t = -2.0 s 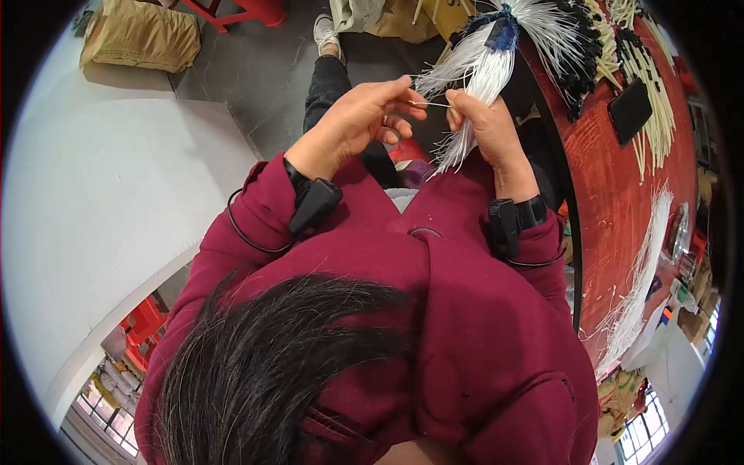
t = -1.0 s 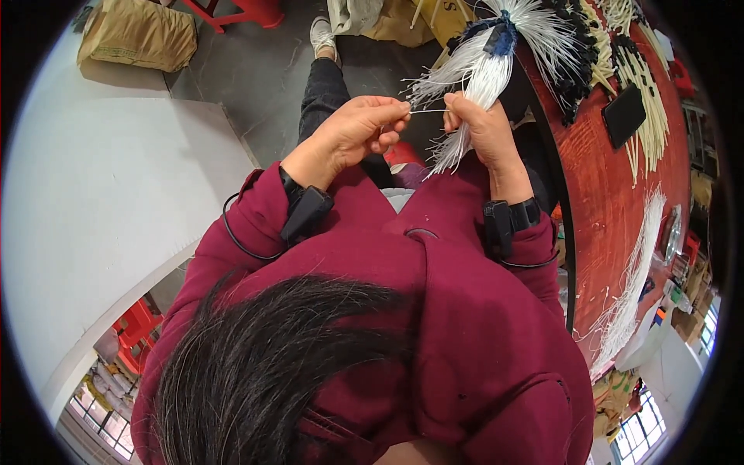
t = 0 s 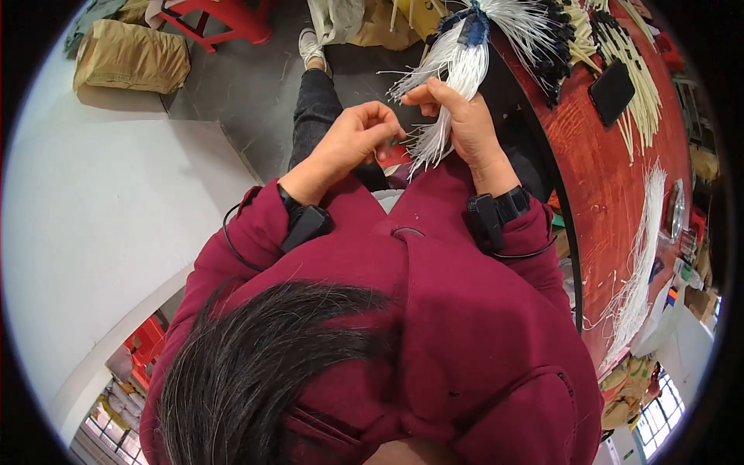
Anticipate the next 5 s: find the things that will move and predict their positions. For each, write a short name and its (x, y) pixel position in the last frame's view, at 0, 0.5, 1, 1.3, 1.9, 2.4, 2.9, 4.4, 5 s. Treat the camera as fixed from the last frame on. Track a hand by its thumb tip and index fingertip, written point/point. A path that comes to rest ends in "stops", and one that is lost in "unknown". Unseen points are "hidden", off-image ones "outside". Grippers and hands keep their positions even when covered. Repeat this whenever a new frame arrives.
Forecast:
left hand: (407, 132)/(407, 125) (389, 140)/(388, 144) (417, 80)/(423, 86) (396, 111)/(394, 105) (407, 109)/(403, 112) (400, 104)/(399, 105) (382, 93)/(383, 96) (375, 106)/(370, 117) (372, 109)/(362, 115)
right hand: (434, 81)/(415, 93) (431, 81)/(421, 96) (426, 87)/(425, 101) (424, 88)/(424, 106) (427, 92)/(430, 111) (430, 89)/(435, 111) (432, 92)/(439, 114) (433, 95)/(441, 110) (427, 93)/(434, 112)

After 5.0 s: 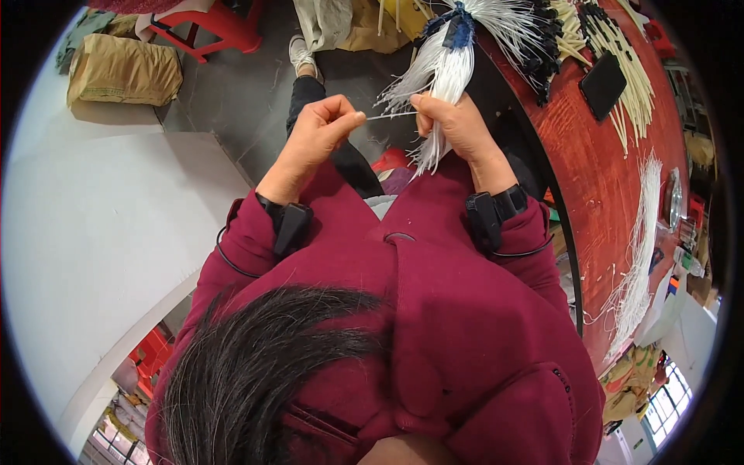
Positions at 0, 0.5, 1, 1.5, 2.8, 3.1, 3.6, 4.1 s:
left hand: (361, 116)/(353, 123) (419, 157)/(410, 152) (378, 118)/(382, 123) (401, 103)/(401, 95) (387, 90)/(384, 98) (399, 100)/(396, 110) (380, 99)/(383, 111) (385, 111)/(387, 123)
right hand: (416, 98)/(424, 116) (416, 85)/(403, 102) (418, 83)/(410, 99) (416, 85)/(420, 112) (418, 90)/(429, 116) stops

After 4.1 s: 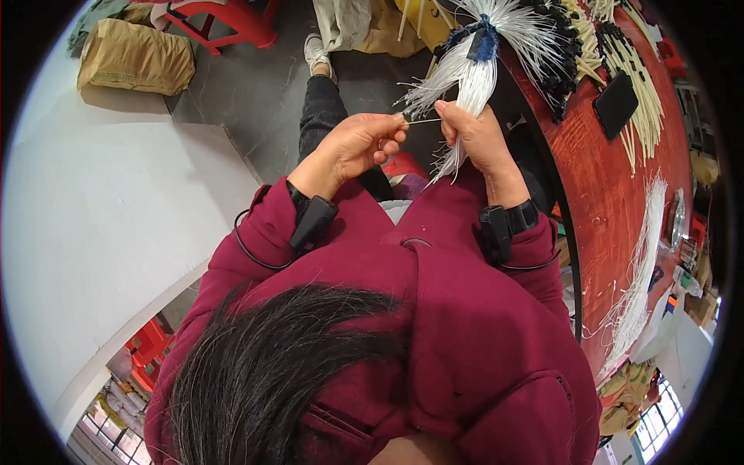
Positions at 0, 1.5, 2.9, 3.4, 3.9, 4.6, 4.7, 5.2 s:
left hand: (403, 116)/(404, 129) (431, 147)/(429, 148) (433, 96)/(434, 95) (420, 115)/(421, 110) (428, 120)/(423, 120) (413, 97)/(412, 109) (420, 113)/(414, 121) (398, 107)/(401, 117)
right hand: (440, 103)/(450, 127) (440, 93)/(419, 105) (436, 96)/(437, 118) (435, 101)/(438, 124) (436, 101)/(440, 123) (437, 103)/(445, 122) (437, 102)/(445, 121) (440, 103)/(451, 126)

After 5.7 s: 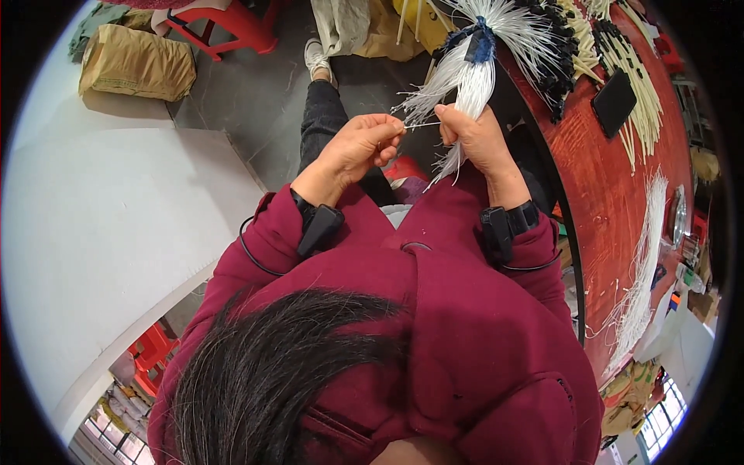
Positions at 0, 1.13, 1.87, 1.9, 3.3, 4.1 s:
left hand: (402, 124)/(404, 131) (382, 108)/(381, 112) (401, 152)/(399, 157) (403, 152)/(402, 158) (413, 118)/(410, 118) (393, 104)/(389, 105)
right hand: (439, 107)/(452, 131) (438, 100)/(425, 112) (437, 99)/(424, 112) (436, 99)/(424, 111) (436, 102)/(436, 123) (439, 105)/(442, 127)

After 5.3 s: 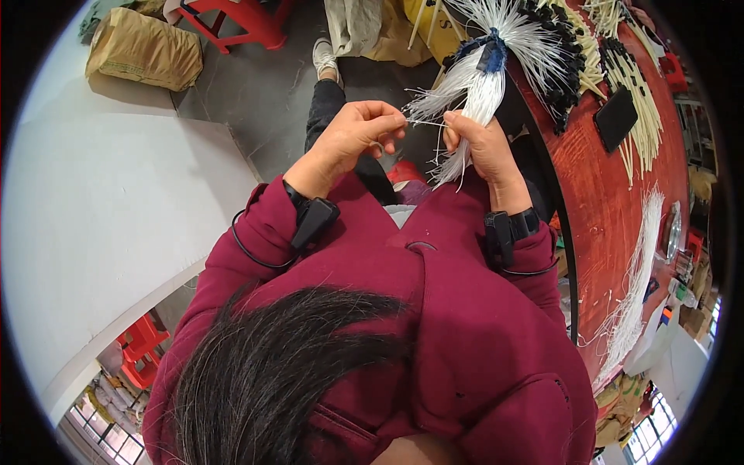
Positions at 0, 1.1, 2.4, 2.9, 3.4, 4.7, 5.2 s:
left hand: (399, 112)/(402, 122) (434, 145)/(431, 146) (433, 109)/(434, 104) (425, 121)/(428, 117) (430, 126)/(425, 128) (417, 122)/(416, 133) (405, 119)/(407, 129)
right hand: (448, 115)/(454, 135) (451, 104)/(430, 111) (443, 107)/(439, 125) (441, 111)/(440, 129) (440, 112)/(440, 128) (442, 114)/(448, 134) (442, 113)/(449, 134)

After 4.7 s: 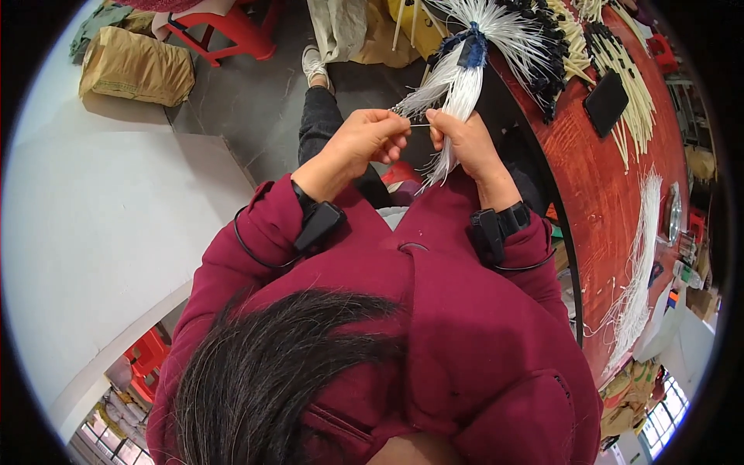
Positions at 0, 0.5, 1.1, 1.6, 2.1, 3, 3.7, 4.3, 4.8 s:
bundle of white strings tied with blue cloth: (466, 78) (467, 78) (467, 78) (465, 77) (460, 65) (476, 48) stops
left hand: (406, 122)/(407, 133) (394, 120)/(397, 130) (402, 131)/(399, 137) (376, 76)/(368, 63) (495, 41)/(496, 4) (434, 104)/(443, 123) (417, 127)/(420, 132) (401, 113)/(404, 121) (405, 87)/(405, 86)
right hand: (430, 112)/(438, 132) (430, 112)/(439, 132) (431, 116)/(438, 132) (430, 111)/(429, 127) (432, 103)/(430, 117) (453, 78)/(426, 85) (446, 82)/(433, 96) (443, 84)/(440, 102) (442, 85)/(444, 104)

